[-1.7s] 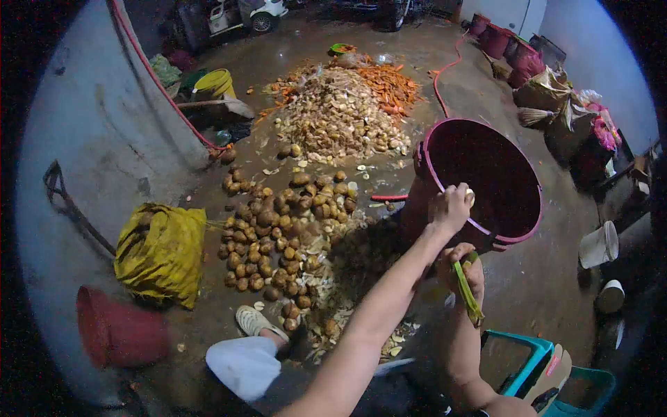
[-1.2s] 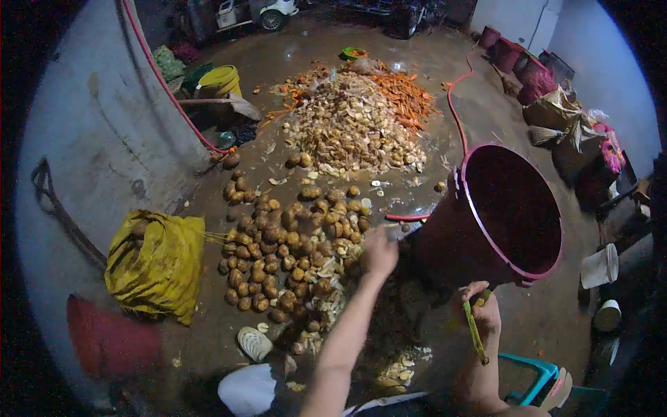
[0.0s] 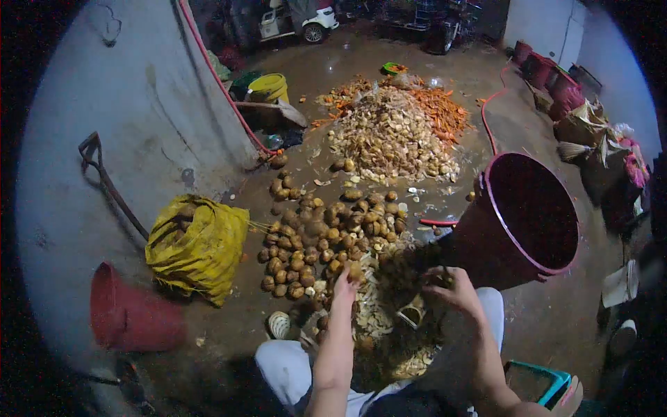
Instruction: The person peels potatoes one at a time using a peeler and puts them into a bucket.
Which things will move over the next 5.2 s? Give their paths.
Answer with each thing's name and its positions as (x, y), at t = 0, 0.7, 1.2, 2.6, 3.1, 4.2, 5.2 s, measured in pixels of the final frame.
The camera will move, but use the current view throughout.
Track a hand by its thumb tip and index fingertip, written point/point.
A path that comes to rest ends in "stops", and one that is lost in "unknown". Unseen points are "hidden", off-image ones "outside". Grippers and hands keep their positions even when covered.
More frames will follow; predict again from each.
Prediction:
green peeler: (419, 303) (399, 319) (395, 314) (399, 320) (399, 318) hidden hidden
small kitchen knife: hidden (390, 308) (391, 294) (394, 298) (394, 303) hidden (401, 306)
brown potato: (353, 272) (370, 314) (376, 320) (379, 312) (382, 314) (374, 303) (387, 323)
left hand: (347, 264)/(350, 265) (387, 315)/(372, 304) (392, 320)/(375, 313) (390, 322)/(378, 302) (388, 322)/(373, 313) (372, 317)/(356, 295) (372, 323)/(384, 306)
right hand: (430, 287)/(433, 277) (397, 321)/(394, 307) (394, 315)/(394, 309) (391, 325)/(398, 309) (390, 324)/(395, 309) (388, 321)/(397, 307) (386, 351)/(406, 313)

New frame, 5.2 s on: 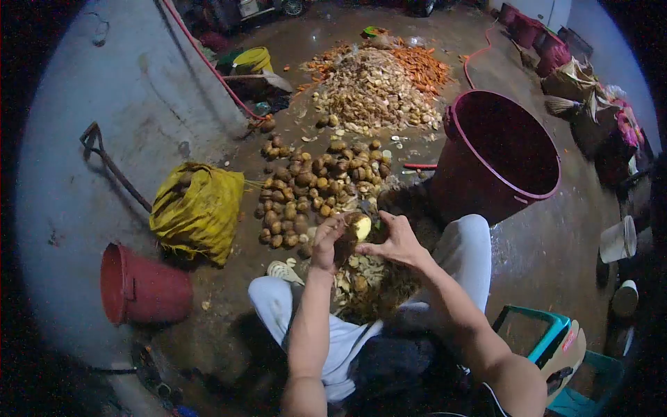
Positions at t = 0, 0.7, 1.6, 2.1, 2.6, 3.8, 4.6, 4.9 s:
small kitchen knife: (368, 208) (363, 220) (369, 214) (362, 217) (369, 213) (370, 231) (363, 237) hidden
left hand: (342, 224)/(353, 211) (332, 219)/(340, 213) (347, 230)/(353, 216) (341, 227)/(342, 212) (352, 236)/(346, 210) (353, 269)/(349, 264) (328, 232)/(321, 227) (332, 220)/(326, 216)
right hand: (357, 251)/(376, 219) (355, 239)/(362, 239) (358, 251)/(380, 227) (361, 232)/(370, 237) (359, 241)/(370, 226) (375, 228)/(390, 239) (363, 250)/(360, 244) (364, 251)/(359, 241)

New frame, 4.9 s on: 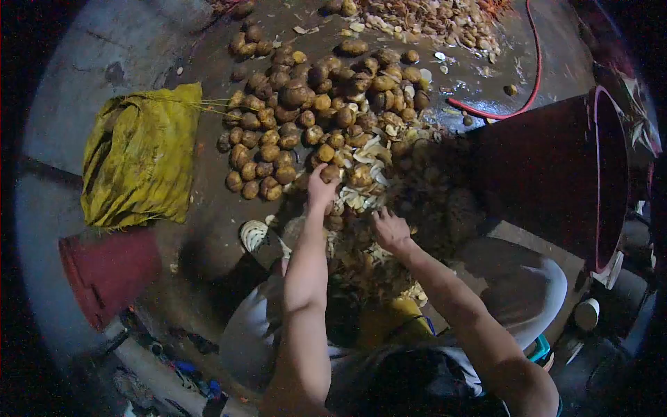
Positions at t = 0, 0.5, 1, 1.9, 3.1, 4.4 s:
green peeler: hidden hidden (472, 311) (446, 278) (433, 291) (456, 328)
oval potato: (329, 174) (345, 200) (387, 375) (426, 361) (411, 389) (370, 375)
left hand: (338, 178)/(327, 166) (329, 194)/(353, 177) (396, 396)/(388, 354) (428, 382)/(428, 346) (410, 416)/(411, 372) (375, 398)/(360, 361)
right hand: (381, 231)/(375, 213) (403, 236)/(414, 206) (450, 339)/(470, 291) (458, 281)/(460, 270) (438, 302)/(439, 289) (471, 336)/(484, 304)

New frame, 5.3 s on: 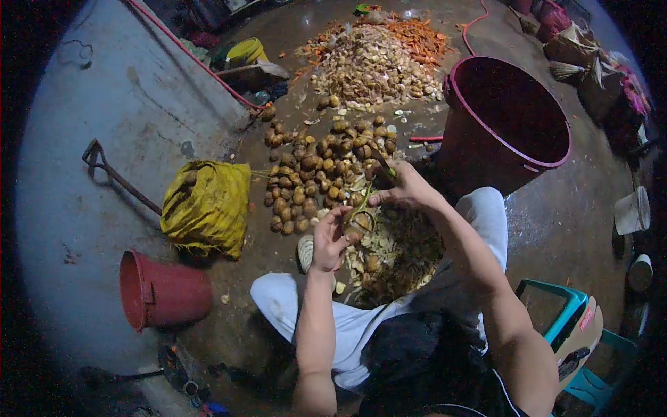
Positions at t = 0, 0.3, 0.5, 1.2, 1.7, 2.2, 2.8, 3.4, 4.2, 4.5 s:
green peeler: (365, 205) (359, 203) (368, 185) (365, 185) (369, 182) (358, 204) (366, 186) (366, 185) (359, 210) (359, 210)
small kitchen knife: (381, 163) (382, 163) (397, 145) (400, 148) (401, 145) (386, 163) (400, 143) (400, 143) (394, 164) (395, 161)
oval potato: (356, 224) (350, 225) (346, 226) (336, 218) (337, 219) (349, 222) (343, 226) (343, 228) (347, 225) (347, 224)
left hand: (356, 236)/(348, 209) (349, 235)/(342, 205) (343, 238)/(340, 208) (333, 230)/(332, 204) (335, 230)/(332, 206) (348, 236)/(342, 208) (333, 234)/(334, 208) (340, 242)/(336, 210) (346, 240)/(343, 208) (344, 235)/(341, 208)
right hand: (372, 202)/(375, 171) (366, 195)/(371, 171) (375, 183)/(383, 162) (374, 184)/(381, 164) (379, 178)/(389, 156) (366, 204)/(371, 176) (377, 184)/(384, 160) (376, 180)/(384, 155) (370, 206)/(375, 178) (372, 204)/(376, 178)

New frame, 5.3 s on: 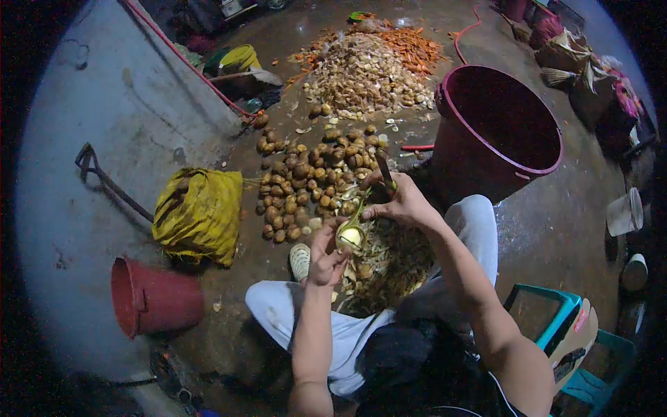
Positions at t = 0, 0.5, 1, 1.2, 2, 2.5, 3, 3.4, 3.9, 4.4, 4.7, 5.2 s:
green peeler: (355, 218) (366, 197) (357, 204) (351, 224) (363, 198) (359, 206) (350, 217) (352, 215) (351, 218) (361, 198) (359, 197) (368, 196)
small kitchen knife: (385, 172) (399, 154) (392, 161) (385, 177) (398, 154) (389, 161) (387, 166) (386, 170) (390, 167) (396, 158) (391, 160) (401, 156)
oval potato: (349, 239) (342, 241) (339, 236) (340, 236) (334, 236) (340, 236) (336, 235) (339, 235) (334, 231) (333, 227) (343, 233) (330, 231)
left hand: (348, 250)/(343, 220) (340, 254)/(336, 220) (331, 249)/(333, 223) (332, 249)/(329, 221) (335, 247)/(329, 217) (340, 251)/(338, 221) (330, 248)/(330, 220) (339, 249)/(333, 219) (327, 246)/(331, 218) (335, 237)/(328, 217) (346, 242)/(340, 220) (307, 231)/(332, 218)
right hand: (364, 216)/(369, 187) (371, 193)/(379, 172) (367, 202)/(375, 179) (361, 214)/(366, 186) (367, 195)/(373, 172) (368, 201)/(374, 176) (362, 213)/(365, 185) (362, 209)/(368, 181) (364, 213)/(367, 183) (373, 194)/(380, 170) (370, 193)/(378, 169) (376, 191)/(383, 165)

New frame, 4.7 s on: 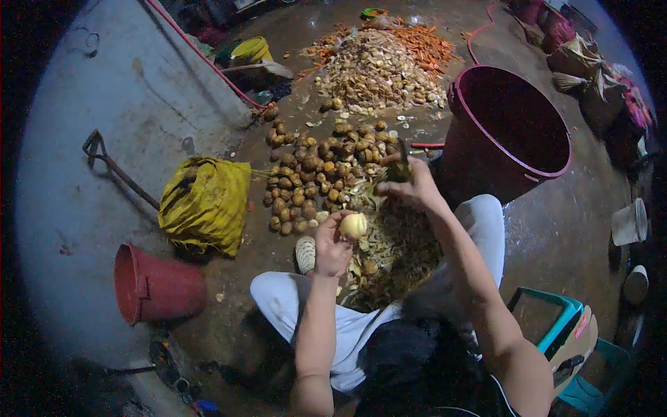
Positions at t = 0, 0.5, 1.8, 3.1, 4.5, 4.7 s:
green peeler: (370, 191) (379, 190) (459, 178) (513, 191) (412, 189) (403, 190)
oval potato: (353, 225) (340, 224) (394, 204) hidden hidden hidden
left hand: (355, 235)/(351, 213) (317, 222)/(342, 210) (398, 200)/(397, 197) (333, 277)/(329, 259) (362, 199)/(359, 195) (348, 204)/(356, 205)
right hand: (381, 187)/(390, 164) (387, 185)/(396, 160) (458, 163)/(456, 150) (499, 156)/(496, 160) (417, 177)/(423, 166) (414, 171)/(413, 165)

